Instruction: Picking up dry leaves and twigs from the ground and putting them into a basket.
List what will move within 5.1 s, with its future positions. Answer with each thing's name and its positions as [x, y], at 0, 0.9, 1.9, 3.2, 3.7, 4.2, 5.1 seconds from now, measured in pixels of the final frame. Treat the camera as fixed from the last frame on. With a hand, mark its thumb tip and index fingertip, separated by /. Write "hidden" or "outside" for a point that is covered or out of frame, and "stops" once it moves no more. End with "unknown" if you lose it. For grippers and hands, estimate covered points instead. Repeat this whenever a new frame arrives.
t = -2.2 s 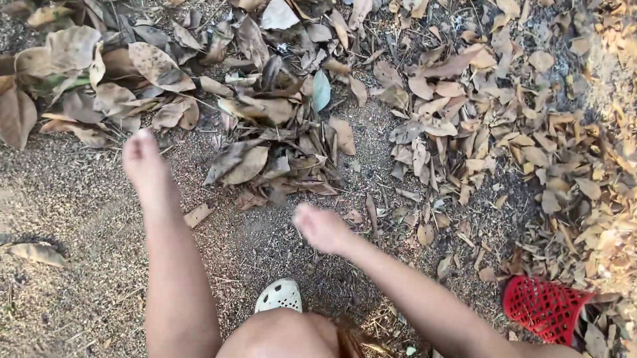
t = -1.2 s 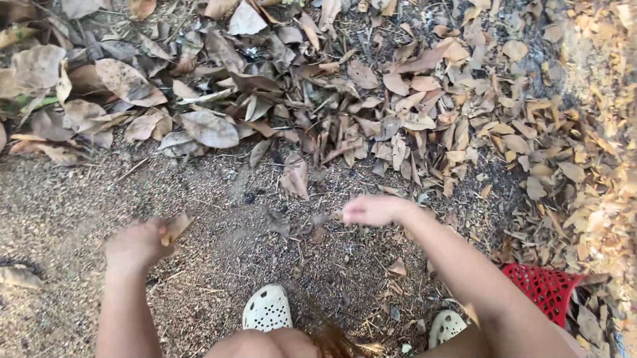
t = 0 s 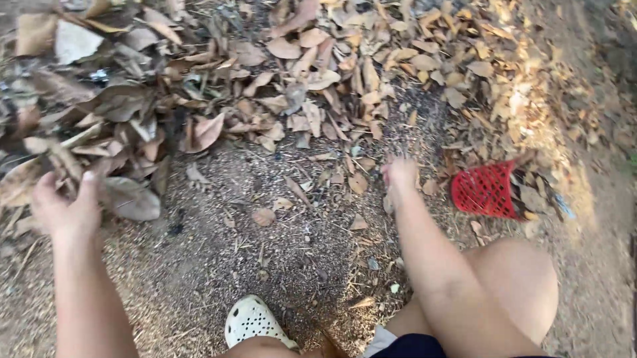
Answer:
thin forked twig: [400, 137] [331, 201] [305, 97] [211, 52] [152, 68] outside hidden
pale gray oval leaf: [129, 199] [129, 199] [165, 220] [180, 206] stops
bunch of dry brown leaves: [99, 124] [143, 114] [165, 125] [179, 114] stops
left hand: [92, 182]/[51, 178] [129, 151]/[90, 142] [143, 132]/[103, 116] outside unknown
right hand: [396, 157]/[388, 157] [334, 222]/[329, 224] [297, 138]/[297, 145] [279, 78]/[279, 92] unknown

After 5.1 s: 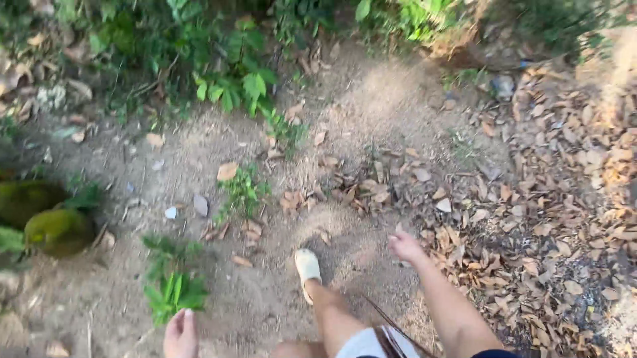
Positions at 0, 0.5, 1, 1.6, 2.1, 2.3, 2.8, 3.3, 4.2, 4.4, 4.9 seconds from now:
thin forked twig: [378, 229] [321, 201] [226, 230] [268, 232] [275, 234] [307, 215] [256, 252] [313, 203] [301, 229] [344, 221] [345, 241]
purplish gray oval leaf: [201, 205] [201, 205] [201, 205] [205, 200] [241, 217] [243, 218] [249, 221] [249, 221] [249, 221] [249, 221] [263, 193]
left hand: [191, 306]/[192, 303] [167, 240]/[168, 239] [163, 220]/[159, 219] [222, 209]/[212, 196] [244, 215]/[240, 209] [226, 219]/[216, 214] [244, 212]/[243, 208] [212, 224]/[198, 223] [258, 217]/[249, 203] [270, 218]/[260, 201] [270, 194]/[261, 182]
right hand: [391, 236]/[390, 237] [327, 215]/[327, 214] [254, 256]/[255, 258] [283, 238]/[285, 240] [291, 236]/[294, 238] [318, 227]/[320, 230] [276, 264]/[277, 264] [316, 221]/[318, 222] [317, 237]/[321, 239] [347, 235]/[349, 239] [359, 254]/[361, 253]

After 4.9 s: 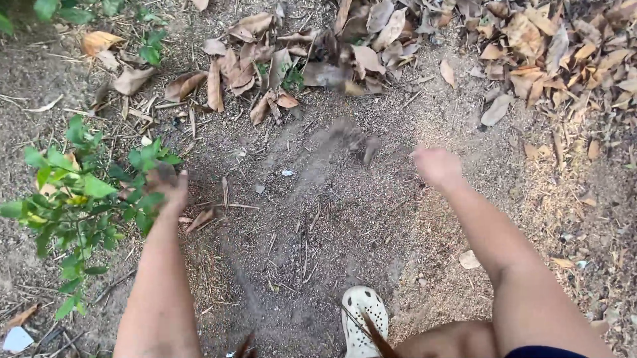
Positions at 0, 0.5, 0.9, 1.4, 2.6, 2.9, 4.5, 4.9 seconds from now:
thin forked twig: [373, 159] [235, 124] [304, 72] [279, 180] [349, 167] hidden [403, 63] [343, 88]
purplish gray oval leaf: [162, 179] [332, 105] [428, 64] stops
left hand: [193, 174]/[162, 165] [279, 190]/[269, 170] [235, 199]/[222, 185] [256, 194]/[230, 173] [257, 228]/[222, 196] [236, 239]/[200, 213] [19, 167]/outside outside
right hand: [414, 160]/[414, 157] [274, 137]/[282, 140] [320, 104]/[327, 104] [328, 182]/[331, 178] [392, 191]/[394, 188] [423, 163]/[420, 157] [418, 88]/[410, 99] [375, 120]/[375, 129]

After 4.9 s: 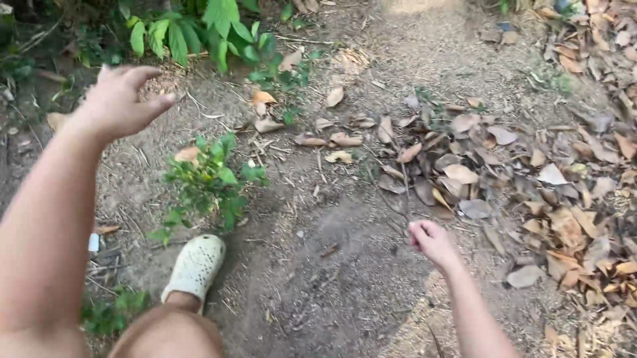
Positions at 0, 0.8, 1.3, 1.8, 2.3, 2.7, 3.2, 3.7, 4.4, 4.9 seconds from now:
thin forked twig: [398, 189] [334, 180] [286, 206] [381, 163] [366, 143] [318, 209] [330, 211] [356, 234] [364, 267] outside
broad orange-tan leaf: [187, 155] [274, 159] [299, 172] [355, 150] [412, 128] stops
left hand: [176, 100]/[156, 69] [270, 156]/[274, 154] [275, 120]/[268, 95] [266, 115]/[266, 109] [271, 137]/[273, 122] [273, 136]/[275, 123] [269, 129]/[271, 123] [279, 121]/[292, 112] [327, 148]/[339, 133] [343, 231]/[345, 214]
right hand: [411, 222]/[408, 229] [352, 201]/[355, 205] [305, 218]/[310, 222] [387, 181]/[391, 191] [367, 167]/[366, 176] [348, 217]/[352, 225] [345, 223]/[347, 228] [374, 250]/[374, 256] [386, 286]/[383, 285] outside

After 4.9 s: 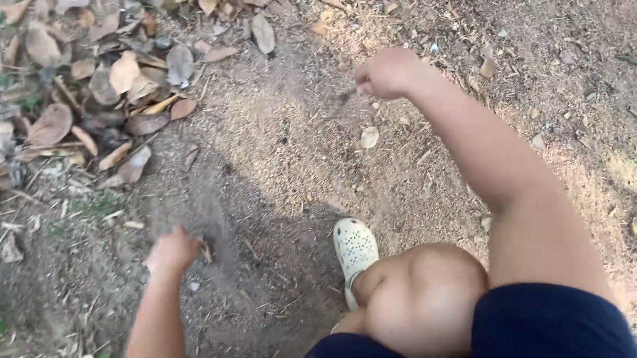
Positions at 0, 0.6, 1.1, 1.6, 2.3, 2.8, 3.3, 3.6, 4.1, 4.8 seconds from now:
thin forked twig: [336, 103] [383, 35] [371, 72] [322, 66] [252, 58] [84, 106] [53, 104] [42, 207] [116, 102] [135, 74]
broad orange-tan leaf: [50, 125] [50, 125] [50, 125] [50, 125] [50, 125] [50, 125] [50, 125] [50, 125] [83, 78] [80, 59]
left hand: [200, 239]/[181, 232] [206, 190]/[173, 168] [215, 202]/[184, 187] [179, 190]/[150, 164] outside outside outside outside outside outside
right hand: [360, 91]/[366, 90] [400, 52]/[405, 51] [388, 71]/[398, 74] [381, 19]/[387, 25] [290, 63]/[292, 62] [137, 114]/[141, 111] [86, 132]/[92, 130] [85, 213]/[94, 205] [148, 123]/[163, 118] [170, 109]/[172, 110]

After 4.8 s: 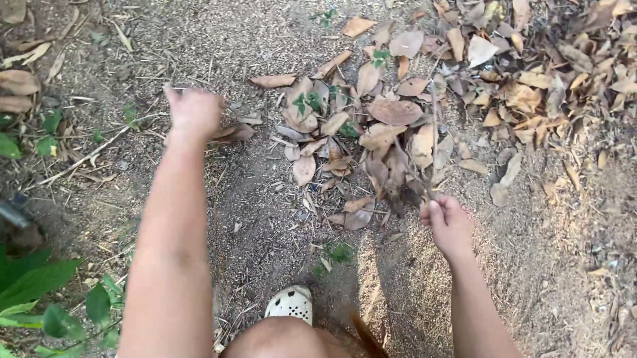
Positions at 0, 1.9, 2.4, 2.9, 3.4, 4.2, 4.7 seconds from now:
thin forked twig: [426, 154] [379, 167] [417, 166] [365, 206] [405, 155] [399, 198] [363, 201]
broad orange-tan leaf: [394, 110] [394, 110] [433, 127] [479, 78] stops
right hand: [433, 204]/[431, 203] [392, 183]/[388, 186] [436, 199]/[435, 198] [405, 215]/[402, 212] [445, 173]/[449, 177] [439, 215]/[438, 214] [418, 200]/[417, 199]

